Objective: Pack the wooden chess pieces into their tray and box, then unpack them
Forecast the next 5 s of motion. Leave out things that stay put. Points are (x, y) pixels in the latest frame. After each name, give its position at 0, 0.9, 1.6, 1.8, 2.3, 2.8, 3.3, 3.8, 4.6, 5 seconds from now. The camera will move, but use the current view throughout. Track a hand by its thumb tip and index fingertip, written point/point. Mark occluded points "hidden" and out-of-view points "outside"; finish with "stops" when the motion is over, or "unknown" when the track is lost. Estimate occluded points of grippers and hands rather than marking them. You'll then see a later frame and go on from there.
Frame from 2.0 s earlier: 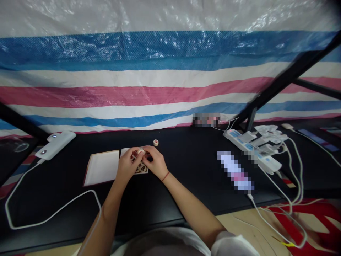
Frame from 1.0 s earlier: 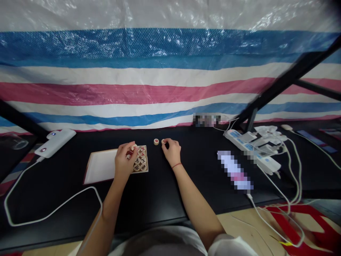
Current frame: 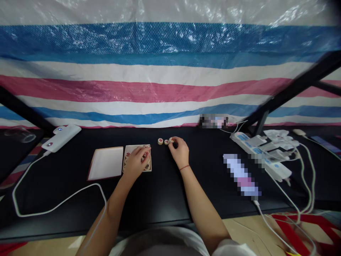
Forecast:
round wooden chess piece: hidden hidden hidden (142, 147) (159, 143) (172, 142) (171, 143) (171, 143) hidden hidden
round wooden chess piece: hidden hidden hidden (143, 144) (142, 143) (141, 142) (143, 143) (151, 151) (171, 142) (171, 141)
left hand: (148, 153)/(151, 149) (141, 150)/(144, 148) (142, 148)/(140, 150) (144, 146)/(142, 145) (143, 145)/(141, 140) (144, 146)/(139, 139) (147, 147)/(143, 141) (150, 153)/(152, 148) (150, 151)/(152, 144) (143, 149)/(144, 143)
right hand: (171, 142)/(170, 139) (166, 143)/(166, 139) (149, 150)/(149, 148) (148, 152)/(149, 144) (160, 146)/(159, 139) (173, 145)/(173, 143) (171, 144)/(171, 143) (150, 154)/(151, 151) (170, 144)/(171, 141) (171, 143)/(172, 139)

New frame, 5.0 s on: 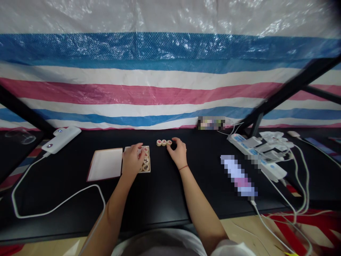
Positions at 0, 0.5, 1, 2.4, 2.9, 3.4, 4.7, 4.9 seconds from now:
round wooden chess piece: hidden hidden (151, 150) (174, 145) hidden hidden hidden hidden
round wooden chess piece: hidden hidden (149, 151) (173, 140) (174, 143) stops
left hand: (142, 150)/(143, 145) (147, 150)/(146, 152) (151, 151)/(149, 148) (154, 154)/(152, 145) (149, 152)/(150, 144) (147, 151)/(148, 144) (129, 150)/(128, 150) (131, 151)/(130, 151)
right hand: (169, 145)/(171, 141) (152, 153)/(150, 149) (151, 153)/(150, 147) (169, 144)/(169, 139) (174, 146)/(174, 143) (174, 146)/(175, 141) (149, 153)/(147, 151) (149, 153)/(147, 152)

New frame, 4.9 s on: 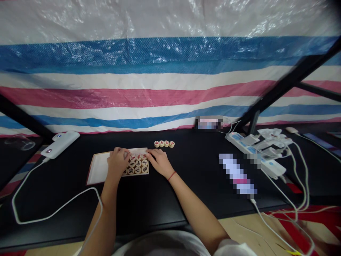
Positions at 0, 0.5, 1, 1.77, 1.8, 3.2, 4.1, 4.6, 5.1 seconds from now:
round wooden chess piece: hidden (144, 155) (158, 150) (158, 150) (158, 150) (158, 150) hidden hidden hidden
left hand: (129, 153)/(128, 153) (142, 153)/(140, 153) (123, 151)/(125, 152) (137, 156)/(139, 157) (137, 155)/(138, 157) (126, 157)/(128, 158) (136, 151)/(136, 150) (130, 150)/(132, 149) (132, 153)/(132, 153)
right hand: (147, 154)/(145, 153) (143, 159)/(143, 151) (157, 152)/(155, 148) (144, 159)/(139, 153) (144, 160)/(139, 153) (135, 167)/(130, 161) (160, 151)/(158, 147) (159, 152)/(158, 149) (155, 152)/(156, 147)

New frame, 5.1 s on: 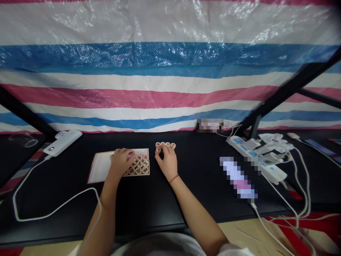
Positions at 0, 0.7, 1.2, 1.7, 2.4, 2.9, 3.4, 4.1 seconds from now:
round wooden chess piece: hidden (134, 156) (140, 154) (168, 152) hidden hidden hidden hidden
round wooden chess piece: hidden (133, 155) (137, 152) (135, 148) (156, 153) (164, 151) stops
left hand: (133, 154)/(134, 153) (135, 157)/(136, 156) (139, 152)/(138, 147) (139, 150)/(137, 145) (149, 159)/(152, 153) (136, 154)/(138, 151) (136, 155)/(140, 155) (139, 158)/(139, 158)
right hand: (157, 153)/(158, 148) (141, 163)/(145, 154) (143, 161)/(145, 153) (167, 152)/(166, 149) (158, 156)/(158, 153) (165, 153)/(164, 151) (147, 158)/(145, 152) (143, 164)/(141, 159)

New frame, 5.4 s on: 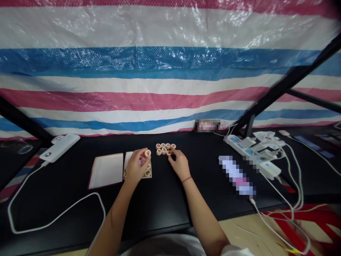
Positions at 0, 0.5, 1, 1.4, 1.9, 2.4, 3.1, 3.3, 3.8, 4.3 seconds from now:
round wooden chess piece: (148, 153) (156, 159) (164, 152) (169, 151) stops
round wooden chess piece: hidden hidden hidden hidden hidden hidden hidden hidden (148, 164) (160, 155)
round wooden chess piece: hidden hidden hidden hidden hidden hidden hidden hidden (147, 163) (151, 157)
left hand: (147, 156)/(147, 150) (155, 162)/(156, 157) (153, 161)/(155, 155) (152, 159)/(155, 155) (141, 154)/(144, 151) (144, 159)/(145, 158) (152, 164)/(154, 162) (149, 162)/(152, 161) (148, 163)/(146, 164) (150, 159)/(150, 157)
right hand: (171, 155)/(169, 153) (165, 157)/(164, 153) (163, 157)/(163, 153) (169, 154)/(169, 150) (171, 153)/(171, 149) (154, 161)/(152, 156) (157, 161)/(153, 159) (157, 162)/(150, 158) (155, 164)/(150, 159) (161, 158)/(160, 152)

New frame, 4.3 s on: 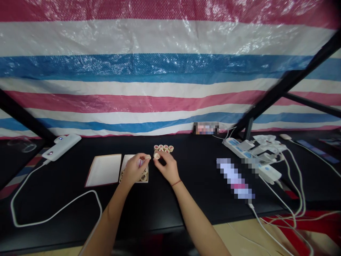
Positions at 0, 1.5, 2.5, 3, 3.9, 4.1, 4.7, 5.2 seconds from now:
round wooden chess piece: (148, 157) (173, 153) stops
left hand: (147, 159)/(147, 157) (148, 162)/(152, 159) (124, 157)/(124, 154) (123, 158)/(126, 156) (128, 173)/(129, 173) (129, 174)/(129, 173) (129, 175)/(130, 176) (129, 172)/(131, 172)
right hand: (158, 158)/(156, 153) (173, 155)/(173, 151) (170, 155)/(168, 152) (147, 163)/(143, 164) (147, 163)/(145, 162) stops

